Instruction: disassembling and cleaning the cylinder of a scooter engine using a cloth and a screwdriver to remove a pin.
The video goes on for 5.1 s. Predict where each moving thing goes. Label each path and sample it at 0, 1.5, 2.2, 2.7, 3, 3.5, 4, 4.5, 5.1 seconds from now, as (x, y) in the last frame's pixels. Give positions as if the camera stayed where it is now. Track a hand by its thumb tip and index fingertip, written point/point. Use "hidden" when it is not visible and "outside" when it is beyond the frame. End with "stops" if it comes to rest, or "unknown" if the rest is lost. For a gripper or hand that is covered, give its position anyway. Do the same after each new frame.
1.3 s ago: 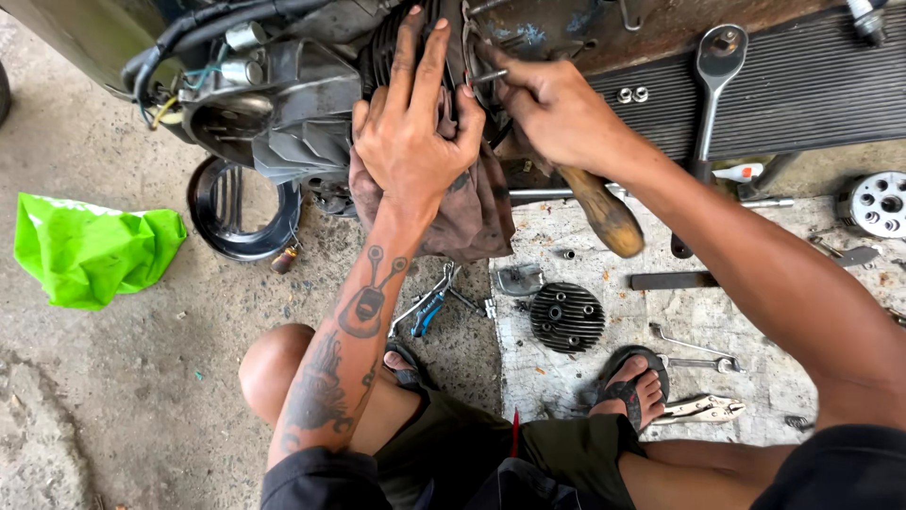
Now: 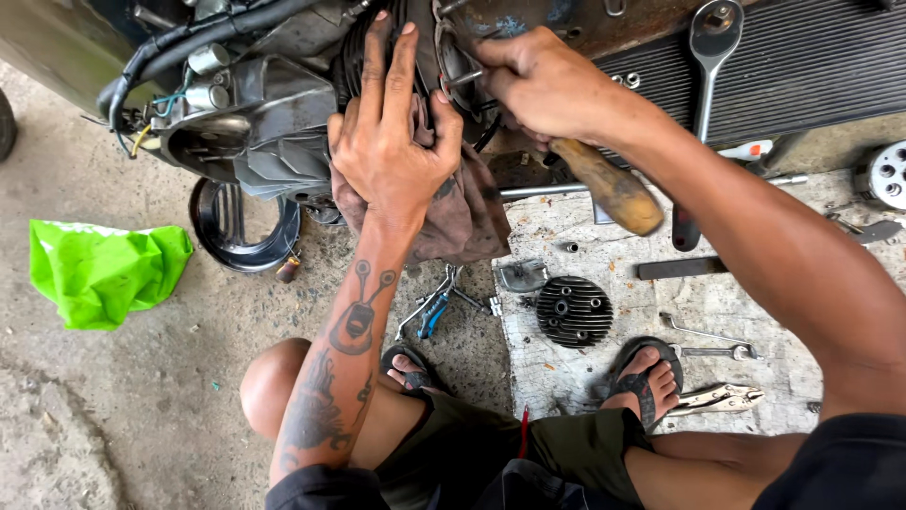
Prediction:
right hand: (498, 67)/(473, 59) (495, 90)/(471, 77) (490, 87)/(461, 71) (492, 93)/(463, 80) (491, 88)/(465, 75) (490, 87)/(463, 72) (487, 86)/(461, 61) (492, 87)/(471, 64) (490, 87)/(469, 66)

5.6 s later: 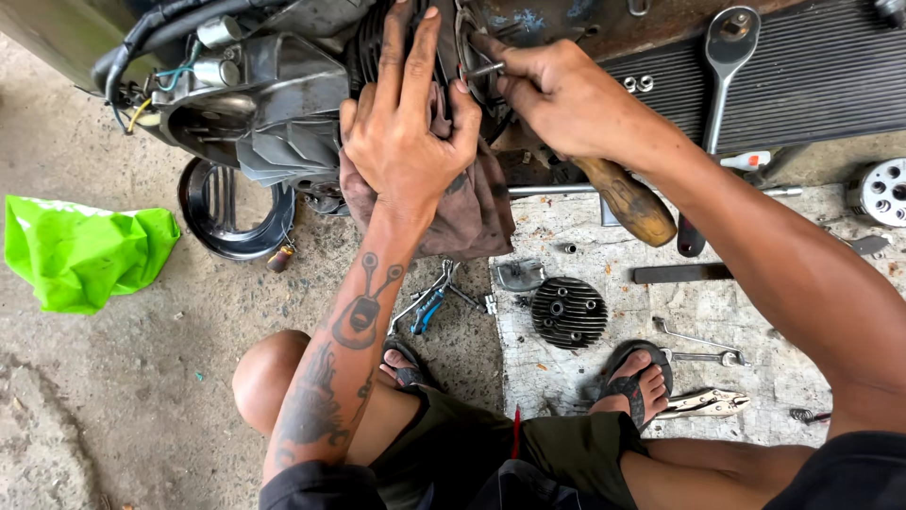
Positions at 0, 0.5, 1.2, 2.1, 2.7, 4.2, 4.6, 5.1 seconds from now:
wooden-handled screwdriver: (592, 167) (584, 170) (586, 170) (584, 163) (602, 180) (576, 157) (572, 222) (571, 185)
right hand: (505, 78)/(477, 58) (506, 85)/(476, 67) (506, 80)/(481, 62) (508, 79)/(483, 60) (519, 101)/(496, 76) (510, 78)/(487, 59) (507, 135)/(489, 111) (509, 81)/(495, 56)

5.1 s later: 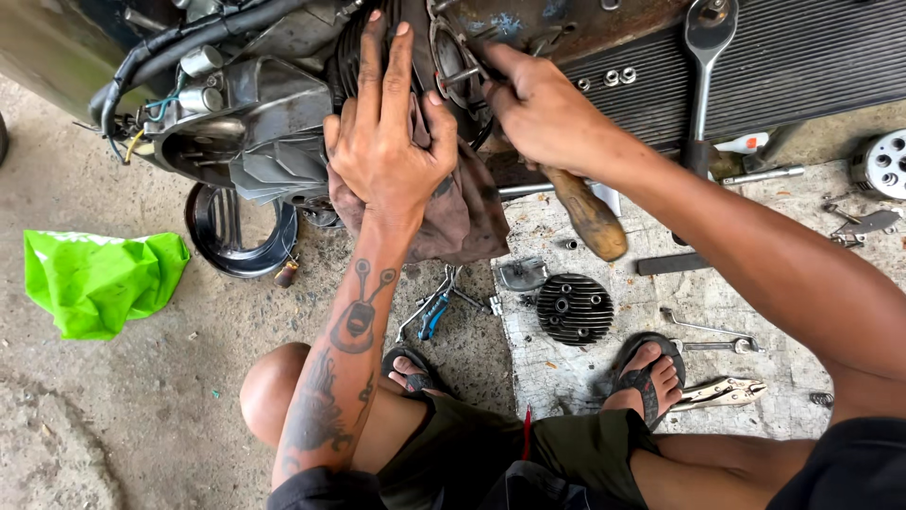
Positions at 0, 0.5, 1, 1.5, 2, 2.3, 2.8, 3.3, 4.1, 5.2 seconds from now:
wooden-handled screwdriver: (559, 178) (589, 215) (554, 109) (542, 103) (560, 96) (545, 205) (523, 174) (499, 140) (506, 130) (503, 115)
dirty brown cloth: (452, 211) (457, 204) (449, 158) (419, 128) (440, 166) (440, 185) (477, 125) (481, 114) (478, 96) (476, 93)
left hand: (437, 82)/(410, 12) (367, 80)/(402, 30) (440, 103)/(393, 76) (408, 53)/(410, 64) (409, 54)/(399, 81) (448, 124)/(431, 75) (451, 99)/(472, 58) (485, 86)/(475, 57) (478, 95)/(469, 63) (474, 100)/(466, 74)
right hand: (488, 82)/(474, 58) (516, 135)/(509, 148) (472, 15)/(473, 11) (465, 42)/(477, 50) (498, 27)/(499, 37) (511, 115)/(501, 111) (456, 160)/(460, 113) (465, 129)/(452, 38) (473, 134)/(440, 56) (464, 119)/(435, 39)

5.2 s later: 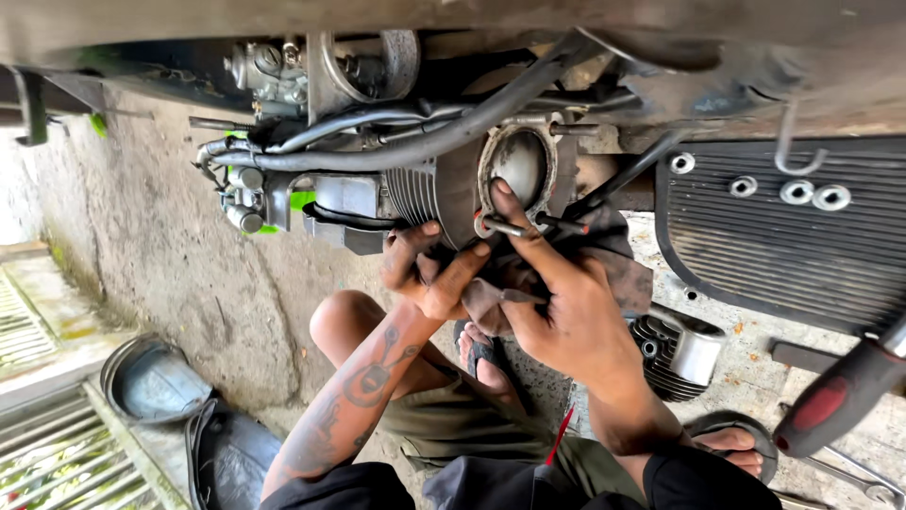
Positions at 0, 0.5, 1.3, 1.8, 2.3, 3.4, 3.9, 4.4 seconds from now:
wooden-handled screwdriver: (545, 306) (528, 321) (536, 281) (534, 301) (529, 296) (537, 259) (537, 263) (542, 299)
dirty brown cloth: (510, 283) (516, 300) (510, 290) (517, 285) (521, 274) (514, 271) (514, 268) (543, 268)
left hand: (499, 301)/(513, 241) (509, 303)/(512, 251) (506, 285)/(502, 244) (503, 288)/(504, 234) (505, 293)/(505, 228) (509, 284)/(495, 229) (511, 276)/(499, 227) (506, 269)/(503, 230)
right hand: (505, 280)/(481, 191) (502, 290)/(492, 198) (510, 262)/(488, 167) (508, 270)/(484, 188) (503, 267)/(482, 182) (521, 243)/(527, 130) (518, 247)/(494, 149) (523, 269)/(496, 194)

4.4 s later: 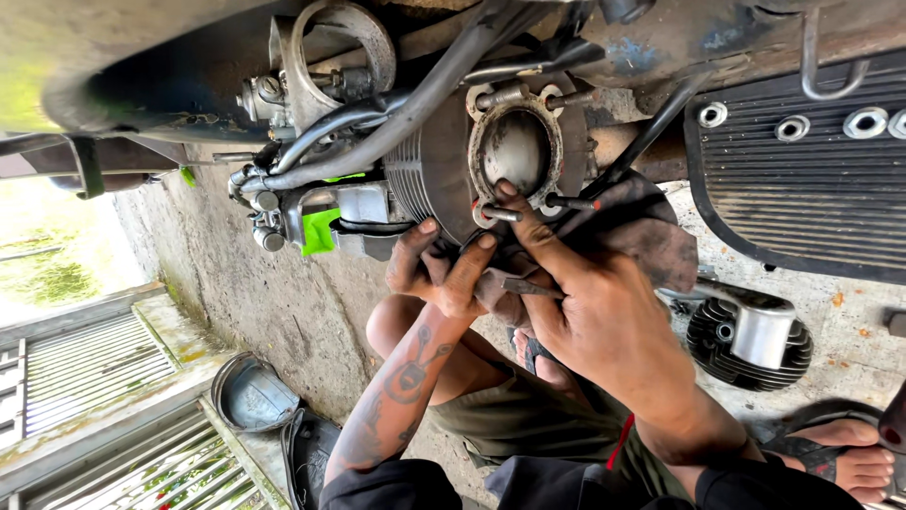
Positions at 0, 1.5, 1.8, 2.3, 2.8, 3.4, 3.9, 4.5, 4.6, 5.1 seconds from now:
wooden-handled screwdriver: (555, 295) (610, 307) (619, 335) (622, 428) (620, 336) (702, 336) (631, 271) (614, 264) (613, 263) (590, 271)
dirty brown cloth: (545, 262) (502, 359) (508, 351) (466, 423) (507, 314) (503, 321) (513, 314) stops
left hand: (503, 268)/(499, 227) (455, 307)/(492, 284) (468, 293)/(490, 292) (427, 404)/(431, 380) (476, 251)/(426, 225) (491, 261)/(402, 194) (501, 250)/(405, 181) (503, 260)/(401, 185) (507, 263)/(404, 186) (514, 254)/(407, 178)
right hand: (533, 265)/(491, 191) (559, 232)/(496, 174) (574, 263)/(530, 210) (727, 424)/(621, 293) (517, 225)/(497, 208) (534, 164)/(533, 151) (525, 171)/(528, 176) (527, 159)/(532, 156) (527, 164)/(525, 143) (545, 179)/(522, 125)

